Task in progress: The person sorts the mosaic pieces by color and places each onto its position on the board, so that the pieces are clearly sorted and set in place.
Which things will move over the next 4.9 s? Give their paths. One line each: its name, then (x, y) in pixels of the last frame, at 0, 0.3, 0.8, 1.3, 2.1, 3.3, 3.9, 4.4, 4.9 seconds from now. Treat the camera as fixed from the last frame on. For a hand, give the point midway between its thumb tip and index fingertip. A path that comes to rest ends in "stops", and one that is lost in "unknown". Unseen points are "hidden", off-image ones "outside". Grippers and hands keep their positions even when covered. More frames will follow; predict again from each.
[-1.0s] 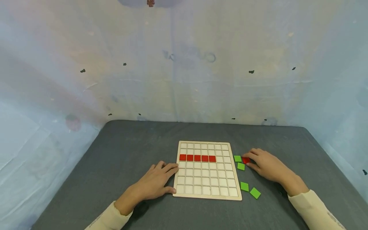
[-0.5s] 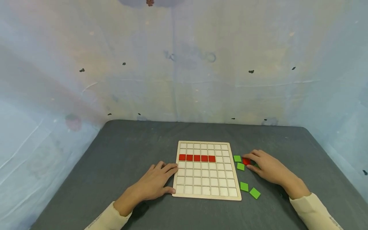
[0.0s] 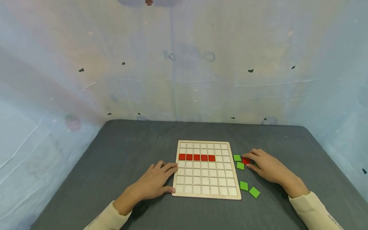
red square mosaic tile: (246, 161) (246, 161) (246, 161) (246, 160) (246, 159) (245, 158) (240, 157) (236, 156) (229, 156)
right hand: (242, 163) (242, 163) (243, 163) (243, 161) (242, 161) (241, 160) (237, 158) (233, 157) (226, 158)

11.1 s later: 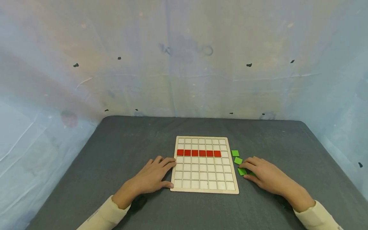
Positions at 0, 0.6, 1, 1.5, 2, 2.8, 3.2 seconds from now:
green square mosaic tile: (243, 172) (243, 172) (242, 169) (236, 167) (229, 166) (212, 159) hidden
right hand: (239, 174) (239, 174) (239, 171) (233, 169) (226, 168) (208, 162) unknown

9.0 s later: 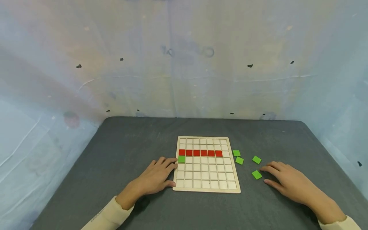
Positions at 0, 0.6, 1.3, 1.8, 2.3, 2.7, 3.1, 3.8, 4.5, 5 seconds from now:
green square mosaic tile: hidden (282, 177) (278, 172) (273, 168) (263, 174) (254, 174) (249, 171) (243, 168) (237, 166) (233, 165)
green square mosaic tile: (257, 174) (257, 174) (257, 174) (257, 174) (257, 174) (249, 171) (244, 170) hidden hidden hidden
right hand: (260, 178) (275, 180) (274, 174) (269, 169) (259, 176) (251, 175) (245, 173) (239, 169) (233, 168) (229, 167)

